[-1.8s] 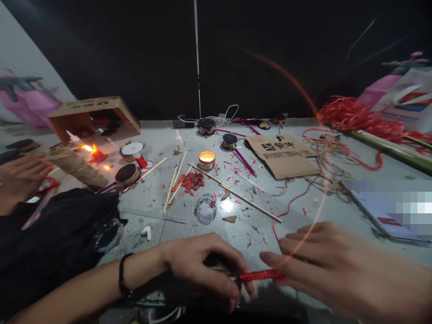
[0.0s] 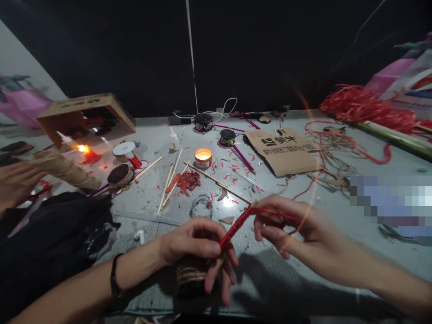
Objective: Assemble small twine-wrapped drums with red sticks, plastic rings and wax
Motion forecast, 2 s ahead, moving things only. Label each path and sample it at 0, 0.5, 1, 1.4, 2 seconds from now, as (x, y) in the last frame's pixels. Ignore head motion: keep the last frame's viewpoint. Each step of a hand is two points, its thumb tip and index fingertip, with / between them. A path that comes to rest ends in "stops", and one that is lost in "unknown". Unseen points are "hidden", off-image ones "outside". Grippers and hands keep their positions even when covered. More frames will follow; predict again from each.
twine-wrapped drum with red stick handle: (196, 273) (190, 289) (187, 281) (183, 283) (193, 287)
thin red string: (287, 212) (305, 191) (308, 178) (307, 179) (306, 190)
left hand: (219, 248)/(236, 267) (223, 232)/(228, 252) (222, 227)/(228, 246) (228, 226)/(232, 252) (235, 250)/(250, 262)
right hand: (257, 230)/(249, 223) (230, 206)/(228, 216) (242, 205)/(237, 207) (248, 207)/(233, 214) (256, 231)/(249, 225)

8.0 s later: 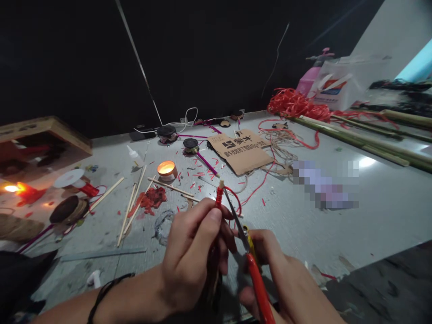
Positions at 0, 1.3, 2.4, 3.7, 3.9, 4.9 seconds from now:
twine-wrapped drum with red stick handle: (213, 270) (221, 288) (218, 300) (217, 282) (217, 284) (221, 290)
scissors with red and yellow handles: (248, 252) (243, 253) (239, 251) (238, 256) (238, 255) (241, 245)
thin red string: (247, 199) (246, 189) (244, 190) (241, 194) (241, 194) (244, 190)
left hand: (223, 207)/(232, 231) (228, 227)/(229, 255) (228, 224)/(226, 253) (224, 219)/(231, 246) (223, 219)/(228, 246) (230, 227)/(237, 249)
right hand: (242, 284)/(243, 259) (215, 293)/(229, 257) (220, 279)/(233, 262) (214, 278)/(228, 265) (216, 279)/(230, 267) (230, 277)/(233, 259)

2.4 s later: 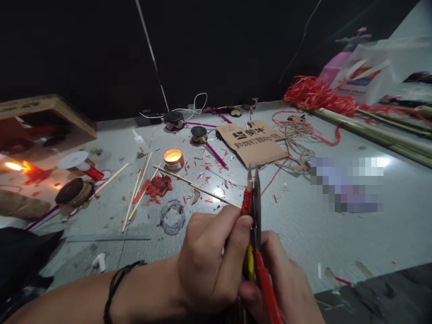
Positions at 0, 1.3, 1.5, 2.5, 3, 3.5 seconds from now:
twine-wrapped drum with red stick handle: (238, 308) (237, 288) (236, 289) (240, 295) (248, 296) (239, 291)
left hand: (247, 221)/(245, 254) (245, 216)/(250, 246) (244, 216)/(246, 246) (250, 224)/(256, 250) (263, 243)/(270, 265) (250, 218)/(255, 245)
right hand: (237, 281)/(247, 260) (228, 277)/(238, 261) (229, 277)/(240, 264) (250, 281)/(245, 257) unknown

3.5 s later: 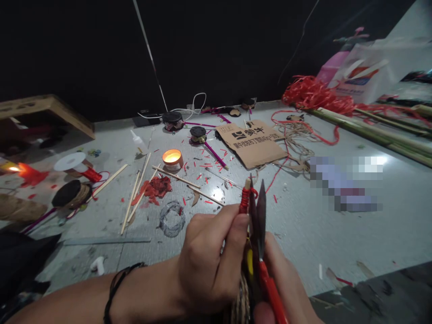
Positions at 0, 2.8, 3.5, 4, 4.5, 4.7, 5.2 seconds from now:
scissors with red and yellow handles: (261, 259) hidden (262, 254) (256, 255) (261, 251) (262, 244) (262, 250)
left hand: (252, 220)/(257, 248) (253, 232)/(260, 251) (248, 220)/(256, 243) (251, 228)/(260, 238) (251, 224)/(258, 245) (253, 226)/(261, 243) (250, 226)/(257, 250)

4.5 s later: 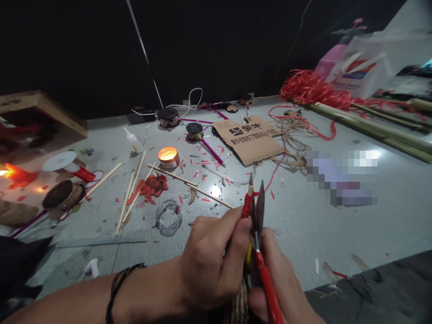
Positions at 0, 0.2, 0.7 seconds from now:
right hand: (250, 294)/(242, 250) (245, 276)/(251, 256) (247, 284)/(244, 246)

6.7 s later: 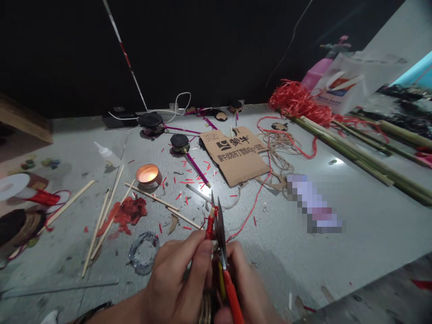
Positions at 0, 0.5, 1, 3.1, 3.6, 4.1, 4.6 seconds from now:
twine-wrapped drum with red stick handle: (207, 304) (204, 306) (200, 307) (206, 311) (202, 319) (202, 315) (198, 309)
scissors with red and yellow handles: (224, 265) (222, 262) (227, 272) hidden (223, 260) (224, 256) (224, 262)
thin red string: (251, 211) (249, 214) (248, 214) (248, 212) (248, 211) (246, 213) (246, 232)
left hand: (209, 251)/(217, 265) (202, 244)/(212, 263) (205, 232)/(212, 262) (209, 243)/(216, 276) (207, 241)/(216, 268) (207, 242)/(212, 273) (205, 245)/(211, 266)
right hand: (193, 307)/(205, 268) (208, 318)/(218, 277) (201, 306)/(213, 273) unknown

